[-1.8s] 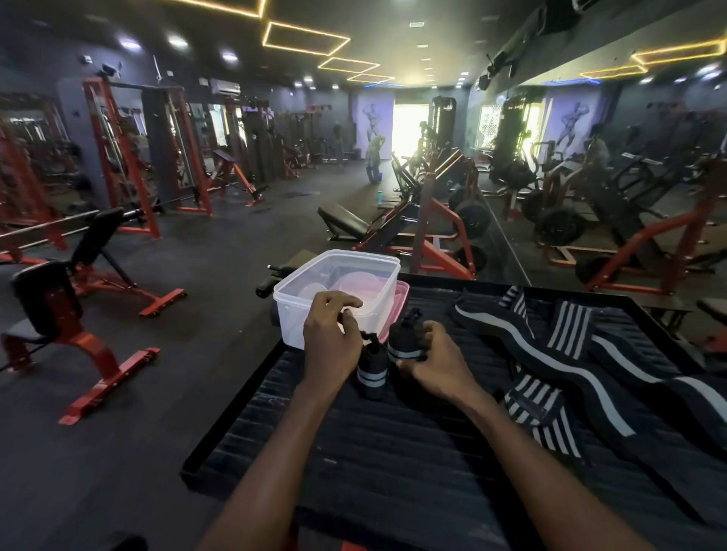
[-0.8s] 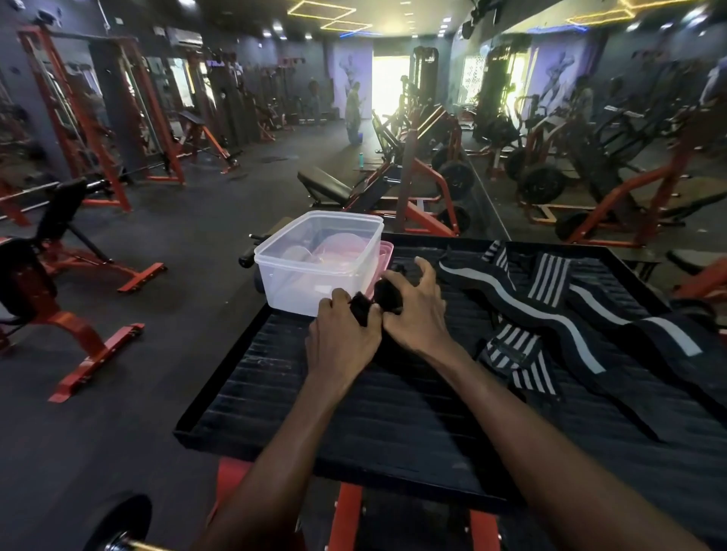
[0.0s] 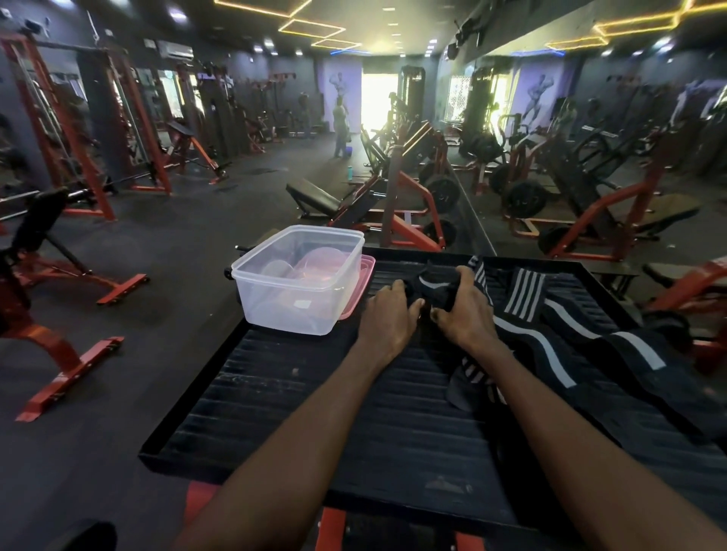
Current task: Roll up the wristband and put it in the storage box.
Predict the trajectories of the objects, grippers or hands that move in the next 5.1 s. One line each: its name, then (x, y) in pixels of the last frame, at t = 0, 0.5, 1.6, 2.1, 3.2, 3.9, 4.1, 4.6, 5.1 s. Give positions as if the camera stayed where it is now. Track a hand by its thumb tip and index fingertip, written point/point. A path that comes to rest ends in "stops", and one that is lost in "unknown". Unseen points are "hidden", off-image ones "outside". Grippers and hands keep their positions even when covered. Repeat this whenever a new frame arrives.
clear plastic storage box: (299, 278) (299, 278) (289, 321) (275, 360) (262, 361) stops
rolled black wristband with two grey stripes: (411, 296) (416, 302) (416, 302) (416, 302) (410, 311) (337, 247) (307, 256) (265, 301) (272, 312)
rolled black wristband with two grey stripes: (441, 293) (446, 314) (446, 314) (446, 314) hidden hidden hidden hidden hidden
left hand: (419, 299)/(403, 295) (389, 289)/(388, 287) (256, 289)/(246, 277) (238, 299)/(233, 290) (343, 269)/(348, 272) (342, 283)/(334, 244) (310, 284)/(305, 244) (272, 311)/(265, 288) (271, 300)/(269, 295)
right hand: (434, 312)/(458, 272) (421, 247)/(420, 246) (338, 287)/(334, 274) (348, 321)/(348, 299) (407, 288)/(413, 276) (326, 261)/(344, 227) (295, 269)/(305, 243) (349, 270)/(342, 272) (421, 320)/(428, 296)

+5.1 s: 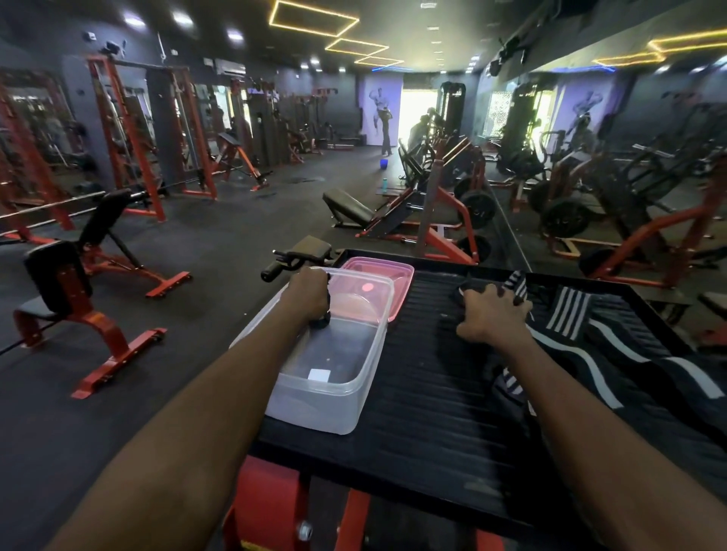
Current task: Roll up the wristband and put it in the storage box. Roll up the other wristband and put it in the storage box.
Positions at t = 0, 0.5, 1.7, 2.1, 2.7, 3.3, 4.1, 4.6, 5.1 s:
black wristband with one grey stripe: (568, 351) (568, 351) (568, 351) (568, 351) (568, 351) (538, 328) (549, 347) (479, 361) (476, 397)
black wristband with several white stripes: (567, 316) (567, 316) (567, 316) (567, 316) (567, 316) (567, 316) (567, 316) (567, 316) (536, 356)
left hand: (321, 301)/(319, 295) (327, 282)/(321, 265) (313, 291)/(312, 281) (316, 274)/(315, 273) (428, 283)/(429, 292) (503, 335)/(500, 347) (509, 316)/(509, 325) (442, 339)/(438, 340) (465, 348)/(450, 336)
right hand: (463, 330)/(471, 308) (448, 307)/(459, 290) (343, 301)/(348, 291) (353, 286)/(357, 276) (450, 302)/(444, 312) (547, 341)/(552, 339) (538, 328)/(535, 330) (468, 362)/(457, 356) (536, 335)/(537, 343)

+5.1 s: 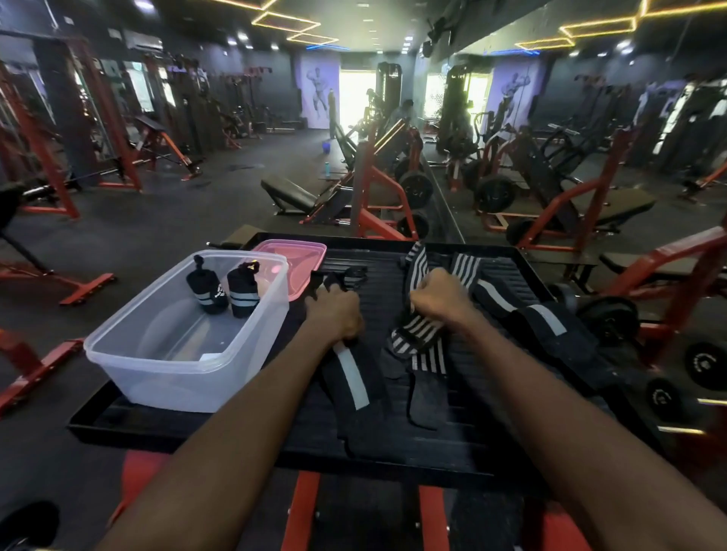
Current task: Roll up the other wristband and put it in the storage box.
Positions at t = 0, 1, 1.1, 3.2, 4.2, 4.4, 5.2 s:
black wristband with one grey stripe: (343, 358) (357, 333) stops
black wristband with one grey stripe: (526, 310) (514, 328) (509, 331) (415, 307) (403, 370) stops
black wristband with several white stripes: (432, 318) (457, 290) (454, 291) (484, 292) stops
left hand: (357, 316)/(346, 307) (455, 342)/(447, 327) (454, 342)/(446, 324) (388, 276)/(400, 284) (389, 275)/(384, 278) (406, 289)/(405, 293) (397, 280)/(398, 281)
right hand: (416, 297)/(419, 304) (521, 323)/(534, 323) (524, 325)/(533, 325) (427, 276)/(430, 278) (396, 283)/(397, 288) (408, 274)/(406, 287) (403, 288)/(400, 283)

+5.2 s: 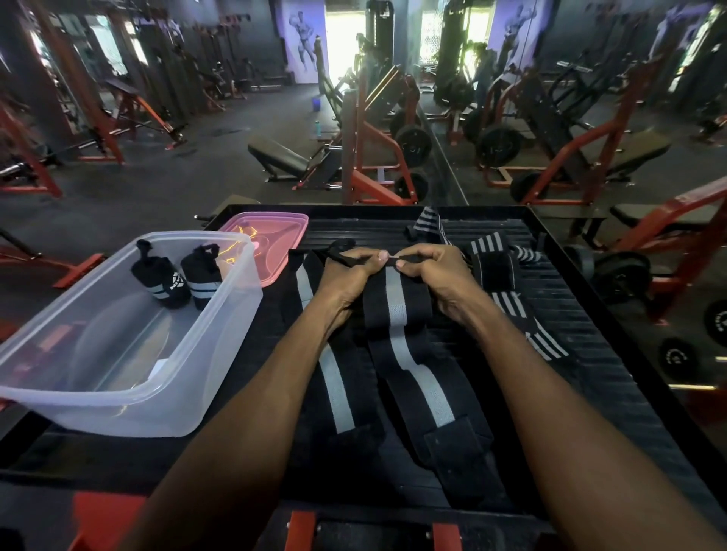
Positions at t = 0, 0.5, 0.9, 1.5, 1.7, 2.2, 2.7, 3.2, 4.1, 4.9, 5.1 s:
black wristband with one grey stripe: (403, 350) (403, 350) (403, 346) (408, 344) (406, 344) (408, 334) (405, 325) (406, 320) (405, 294) (404, 289) (397, 284)
left hand: (388, 256)/(389, 257) (390, 257)/(390, 260) (397, 254)/(396, 256) (401, 256)/(399, 259) (392, 257)/(393, 255) (392, 255)/(391, 246) (392, 259)/(391, 247) (392, 265)/(389, 251) (395, 238)/(398, 264) (397, 250)/(399, 253) (389, 255)/(389, 249)
right hand: (396, 266)/(392, 260) (399, 263)/(396, 256) (406, 260)/(403, 259) (408, 251)/(407, 254) (405, 246)/(403, 261) (403, 247)/(400, 258) (405, 246)/(399, 252) (404, 253)/(398, 258) (411, 252)/(409, 234) (405, 259)/(402, 246) (396, 251)/(398, 244)

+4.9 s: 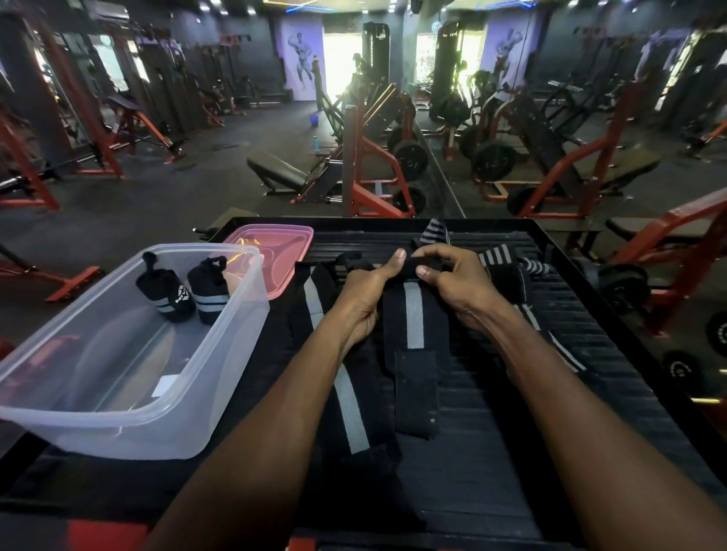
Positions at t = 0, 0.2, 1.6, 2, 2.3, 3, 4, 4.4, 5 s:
black wristband with one grey stripe: (415, 301) (408, 296) (403, 273) (410, 269) (405, 267) (408, 267) (407, 272) (398, 297) (403, 289)
left hand: (408, 262)/(409, 264) (400, 267)/(399, 261) (398, 269)/(396, 254) (400, 258)/(403, 267) (398, 275)/(398, 254) (400, 269)/(396, 246) (404, 271)/(388, 261) (359, 264)/(356, 255) (337, 289)/(333, 280)
right hand: (416, 270)/(412, 258) (407, 263)/(409, 256) (410, 259)/(407, 260) (416, 274)/(411, 252) (411, 257)/(408, 261) (411, 255)/(408, 260) (398, 293)/(406, 270) (398, 320)/(409, 286) (390, 304)/(409, 272)

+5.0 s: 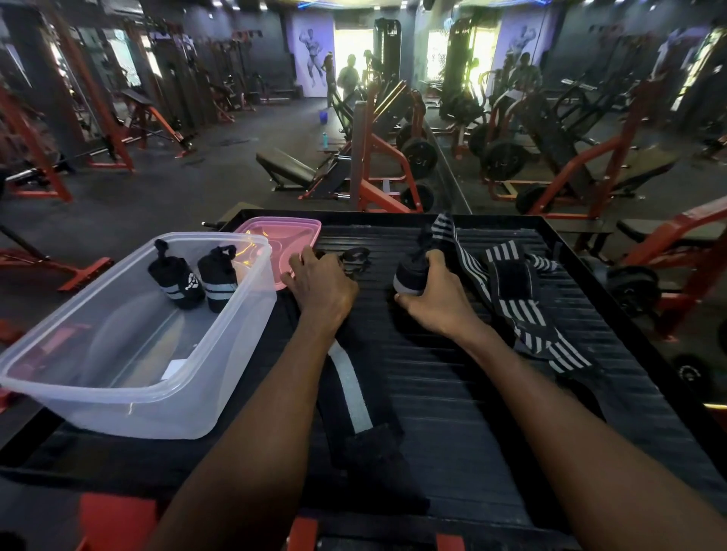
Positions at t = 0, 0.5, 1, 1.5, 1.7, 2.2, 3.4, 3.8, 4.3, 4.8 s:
black wristband with one grey stripe: (340, 361) (338, 357) (343, 377) (366, 389) (372, 394) (378, 394) (367, 372) (353, 376) (377, 376) (385, 382)
left hand: (344, 281)/(340, 272) (332, 268)/(333, 262) (355, 287)/(359, 282) (350, 284)/(335, 289) (357, 268)/(347, 313) (337, 298)/(331, 293) (311, 258)/(306, 261) (329, 255)/(341, 276) (342, 265)/(347, 273) (359, 268)/(362, 275)
right hand: (397, 297)/(416, 266) (408, 249)/(426, 242) (353, 278)/(350, 289) (356, 312)/(358, 310) (371, 265)/(357, 296) (364, 289)/(356, 294) (346, 303)/(339, 317) (349, 309)/(346, 317) (362, 285)/(358, 296) (363, 274)/(366, 276)

